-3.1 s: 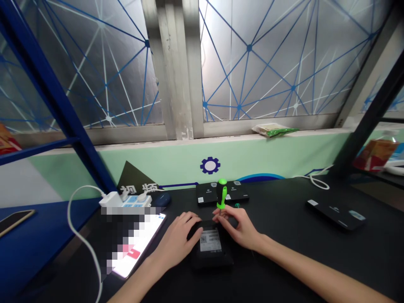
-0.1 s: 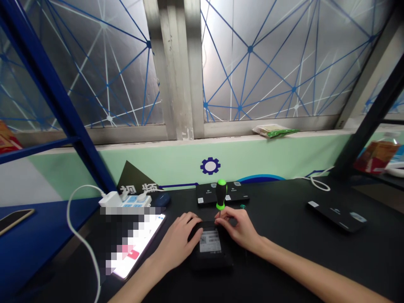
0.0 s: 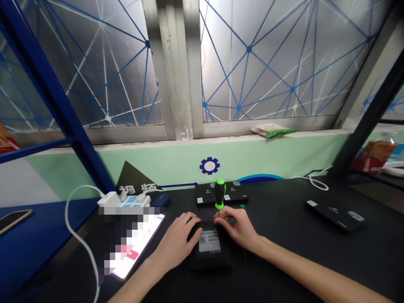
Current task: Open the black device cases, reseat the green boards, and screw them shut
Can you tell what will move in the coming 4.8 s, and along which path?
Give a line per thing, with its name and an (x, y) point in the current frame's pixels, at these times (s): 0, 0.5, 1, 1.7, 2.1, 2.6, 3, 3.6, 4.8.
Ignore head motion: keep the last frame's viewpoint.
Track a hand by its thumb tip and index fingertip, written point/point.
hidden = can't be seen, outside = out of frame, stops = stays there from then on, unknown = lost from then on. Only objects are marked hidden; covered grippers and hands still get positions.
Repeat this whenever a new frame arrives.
green and black screwdriver: (219, 202) (218, 201) (218, 202) (219, 200) (225, 198) (226, 195) (226, 194) (223, 198) (225, 198)
thin teal-handled screwdriver: (242, 208) (242, 208) (245, 210) (246, 209) (247, 209) (249, 210) stops
left hand: (201, 228)/(205, 224) (201, 228)/(204, 224) (201, 228)/(205, 225) (201, 229)/(204, 226) (200, 230)/(198, 228) (194, 229)/(182, 238) (197, 226)/(181, 241) (197, 226)/(183, 246) (196, 228)/(184, 242)
right hand: (216, 218)/(218, 223) (218, 219)/(215, 221) (217, 218)/(216, 222) (215, 219)/(216, 219) (220, 214)/(220, 215) (221, 212)/(220, 212) (221, 212)/(220, 212) (219, 215)/(218, 217) (222, 214)/(217, 213)

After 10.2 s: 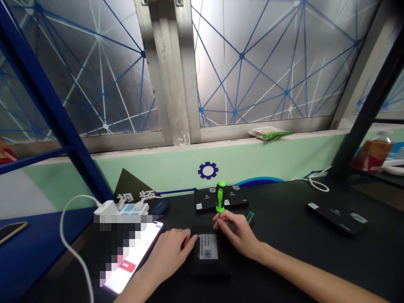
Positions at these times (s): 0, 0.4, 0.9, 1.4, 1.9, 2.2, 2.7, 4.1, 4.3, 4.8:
left hand: (195, 234)/(185, 251) (195, 235)/(184, 251) (195, 235)/(193, 228) stops

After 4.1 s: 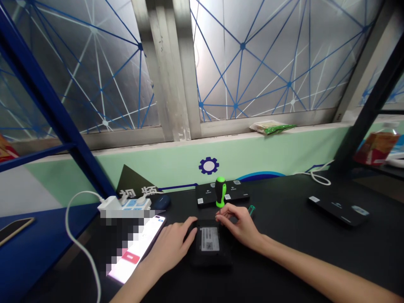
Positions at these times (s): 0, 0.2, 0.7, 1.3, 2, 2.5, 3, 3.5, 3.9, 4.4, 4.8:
green and black screwdriver: (220, 200) (220, 201) (219, 201) (220, 201) (218, 202) (220, 201) (221, 200) (227, 193) (228, 192) (227, 192) (227, 196)
black device case with white label: (211, 242) (211, 242) (211, 243) (211, 243) (211, 243) (211, 243) (211, 243) (210, 247) (205, 247) (202, 241) (203, 241)
left hand: (195, 228)/(197, 221) (195, 228)/(197, 221) (195, 228)/(197, 221) (195, 228)/(196, 221) (195, 229)/(196, 221) (195, 228)/(197, 220) (196, 229)/(197, 221) (193, 233)/(187, 235) (188, 234)/(177, 244) (191, 224)/(185, 236) (192, 224)/(197, 217)
right hand: (217, 216)/(220, 220) (216, 216)/(220, 219) (218, 216)/(220, 220) (219, 218)/(215, 218) (214, 217)/(221, 222) (214, 217)/(222, 221) (219, 216)/(216, 217) (221, 209)/(219, 210) (222, 208)/(220, 209) (222, 206)/(221, 209) (220, 212)/(219, 214)

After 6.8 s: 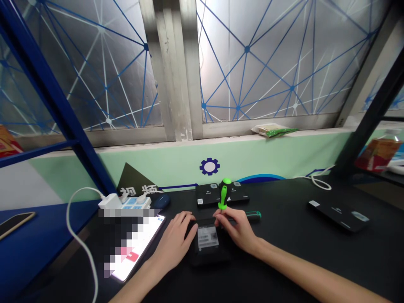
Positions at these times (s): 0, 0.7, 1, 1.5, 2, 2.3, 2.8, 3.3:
right hand: (218, 216)/(218, 225) (218, 216)/(217, 223) (220, 216)/(214, 215) (218, 216)/(214, 218) (219, 217)/(215, 220) (218, 216)/(216, 217) (219, 216)/(216, 220) (219, 217)/(215, 221)

